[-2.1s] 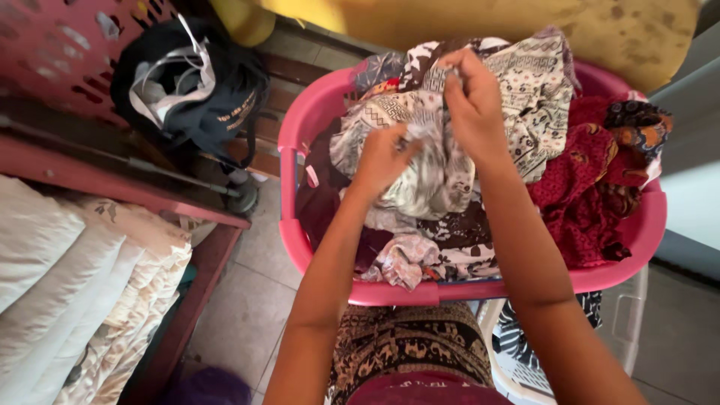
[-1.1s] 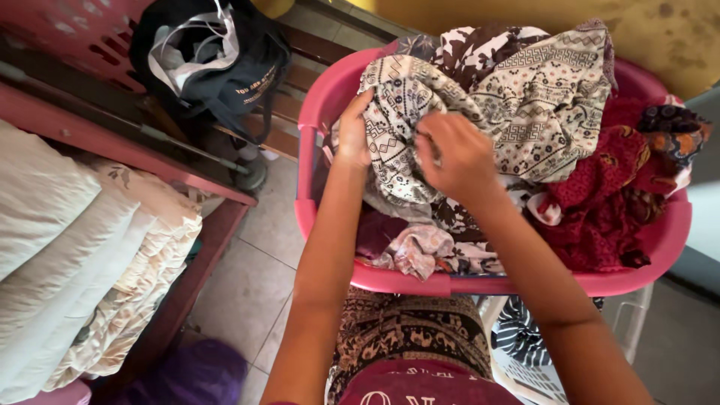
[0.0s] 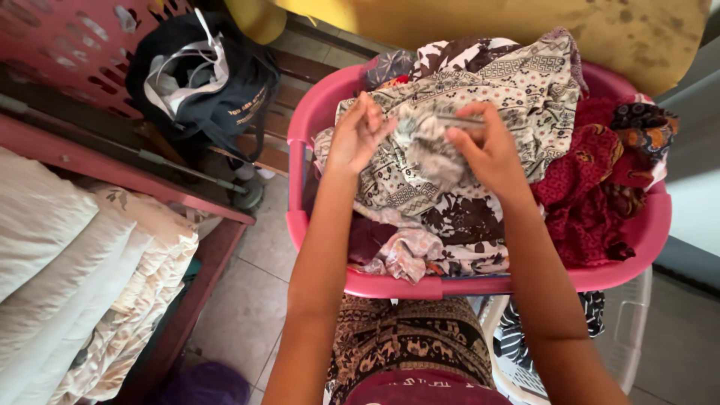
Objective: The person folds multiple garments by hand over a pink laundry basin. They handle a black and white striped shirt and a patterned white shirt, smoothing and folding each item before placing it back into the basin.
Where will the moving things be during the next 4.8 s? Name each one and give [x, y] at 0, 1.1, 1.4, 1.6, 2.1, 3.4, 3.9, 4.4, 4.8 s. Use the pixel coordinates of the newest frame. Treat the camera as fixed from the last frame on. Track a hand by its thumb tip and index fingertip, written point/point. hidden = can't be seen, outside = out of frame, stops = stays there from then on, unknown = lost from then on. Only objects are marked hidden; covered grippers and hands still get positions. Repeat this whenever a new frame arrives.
white garment with black geometric pattern: [456, 126] [459, 134] [447, 133] [461, 126] [406, 97] [380, 134] [398, 135] [392, 136] [393, 127]
left hand: [377, 97]/[386, 111] [418, 124]/[423, 105] [404, 142]/[401, 103] [360, 148]/[355, 102] [242, 67]/[253, 41] [337, 106]/[345, 82] [378, 139]/[371, 83] [368, 130]/[358, 110] [347, 104]/[348, 83]
right hand: [445, 133]/[453, 117] [559, 108]/[590, 80] [465, 152]/[472, 134] [540, 118]/[556, 110] [537, 79]/[551, 52] [424, 115]/[428, 83] [436, 127]/[435, 106] [436, 120]/[435, 82] [454, 97]/[443, 83]

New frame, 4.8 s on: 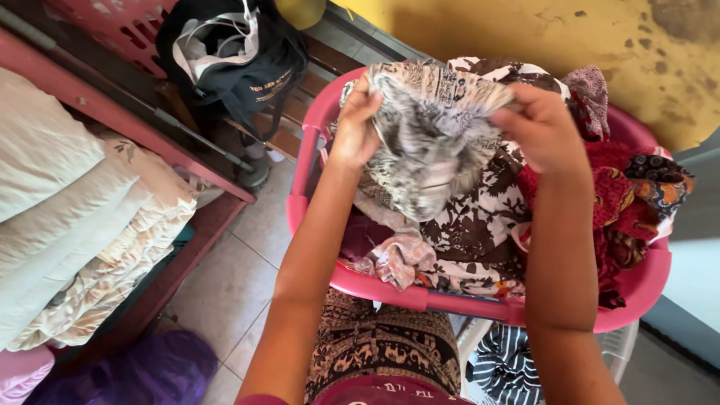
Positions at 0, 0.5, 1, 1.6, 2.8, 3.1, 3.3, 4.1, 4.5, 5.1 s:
white garment with black geometric pattern: [428, 133] [441, 143] [431, 138] [454, 155] [415, 142] [402, 158] [436, 143] [421, 136] [399, 142] [465, 97]
left hand: [386, 103]/[391, 83] [387, 115]/[401, 100] [401, 126]/[392, 87] [407, 156]/[415, 111] [347, 108]/[362, 101] [348, 107]/[362, 96] [369, 105]/[390, 126] [327, 102]/[343, 88] [369, 121]/[382, 102] [360, 78]/[368, 36]
right hand: [495, 113]/[486, 98] [491, 85]/[512, 69] [489, 110]/[473, 125] [572, 67]/[582, 87] [478, 104]/[493, 81] [413, 141]/[425, 137] [500, 93]/[509, 98] [512, 130]/[515, 128] [408, 164]/[412, 157] [697, 85]/[675, 99]

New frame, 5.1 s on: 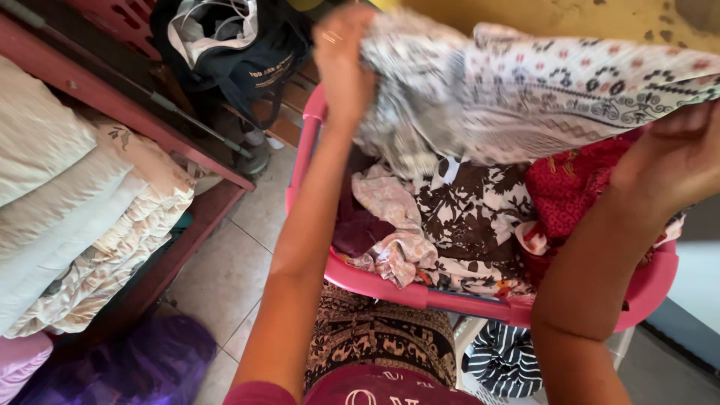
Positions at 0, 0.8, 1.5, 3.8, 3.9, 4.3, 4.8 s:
white garment with black geometric pattern: [472, 96] [408, 106] [417, 133] [517, 172] [509, 172] [529, 146] [503, 165]
left hand: [365, 70]/[376, 27] [379, 112]/[393, 103] [405, 120]/[420, 118] [402, 116]/[396, 109] [417, 101]/[415, 99] [491, 130]/[479, 50] [411, 89]/[439, 88]
right hand: [711, 94]/[687, 108] [457, 132]/[453, 122] [452, 152]/[461, 138] unknown

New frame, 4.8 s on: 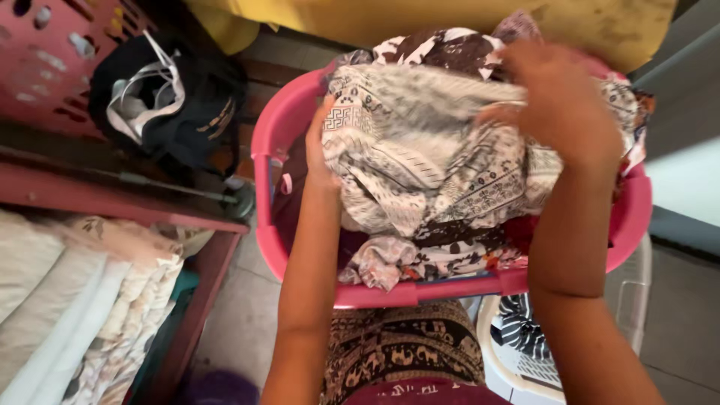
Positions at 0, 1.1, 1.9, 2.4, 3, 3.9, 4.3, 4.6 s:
white garment with black geometric pattern: [439, 146] [448, 173] [465, 146] [445, 147] [443, 149] [481, 146] [425, 149] [439, 149]
left hand: [327, 101]/[356, 90] [347, 119]/[362, 109] [328, 112]/[350, 94] [356, 120]/[357, 100] [378, 151]/[372, 120] [329, 109]/[343, 95] [380, 139]/[352, 98] [366, 130]/[377, 116]
right hand: [481, 124]/[497, 62] [398, 126]/[412, 118] [396, 147]/[399, 139] [475, 41]/[493, 36] [491, 56]/[475, 73] [374, 149]/[384, 131] [436, 101]/[420, 82] [469, 90]/[473, 74]

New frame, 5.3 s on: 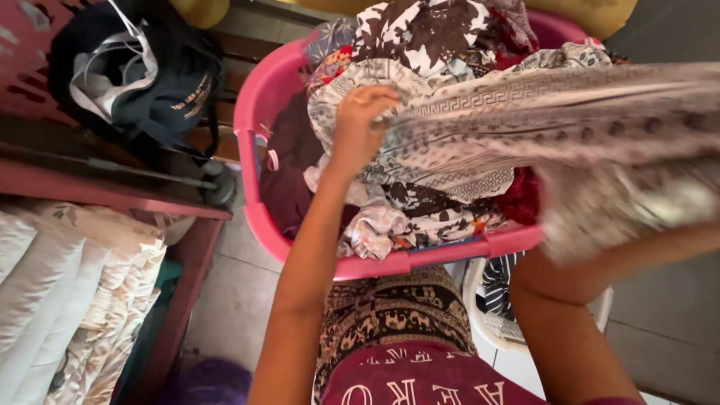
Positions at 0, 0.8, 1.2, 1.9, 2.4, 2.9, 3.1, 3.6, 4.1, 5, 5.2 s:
white garment with black geometric pattern: [495, 129] [332, 71] [367, 108] [337, 115] [327, 123] [326, 125] [329, 146] [367, 109] [349, 131] [359, 118] [375, 123]
left hand: [382, 130]/[386, 105] [157, 99]/[143, 42] [310, 104]/[275, 38] [270, 112]/[251, 76] [311, 91]/[255, 46] [331, 132]/[319, 119] [309, 114]/[308, 122] [313, 122]/[310, 95] [304, 120]/[284, 87] [300, 121]/[289, 93] [299, 126]/[304, 92]
right hand: [537, 130]/[566, 101] [449, 54]/outside [375, 117]/[364, 74] [359, 44]/[370, 41] [311, 97]/[314, 65] [356, 130]/[341, 110] [352, 160]/[342, 133] [410, 66]/[407, 47] [361, 109]/[356, 102] [415, 59]/[404, 49] [453, 32]/[446, 20]

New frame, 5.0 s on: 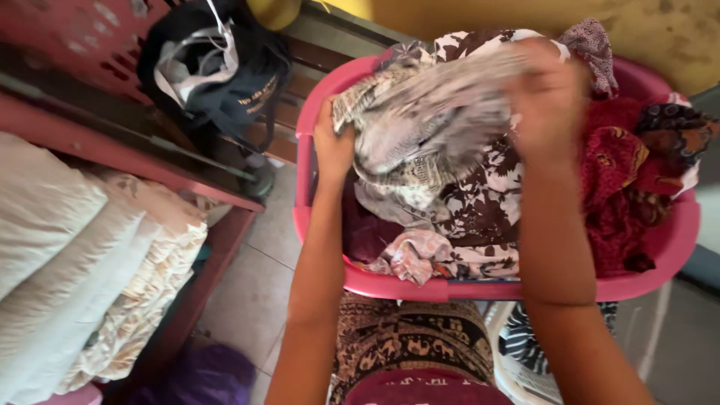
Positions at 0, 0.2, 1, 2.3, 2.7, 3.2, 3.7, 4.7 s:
white garment with black geometric pattern: [422, 129] [439, 137] [434, 154] [433, 164] [425, 146] [414, 161] [431, 149] [411, 141]
left hand: [358, 123]/[353, 94] [360, 129]/[369, 96] [413, 149]/[399, 118] [410, 139]/[403, 108] [361, 107]/[366, 91] [377, 121]/[376, 99] [413, 143]/[410, 105] [363, 108]/[379, 96]
right hand: [496, 81]/[487, 70] [542, 61]/[538, 48] [452, 84]/[450, 99] [447, 117]/[441, 118] [479, 72]/[490, 63] [415, 114]/[416, 110] [434, 111]/[431, 100] [470, 102]/[465, 85]

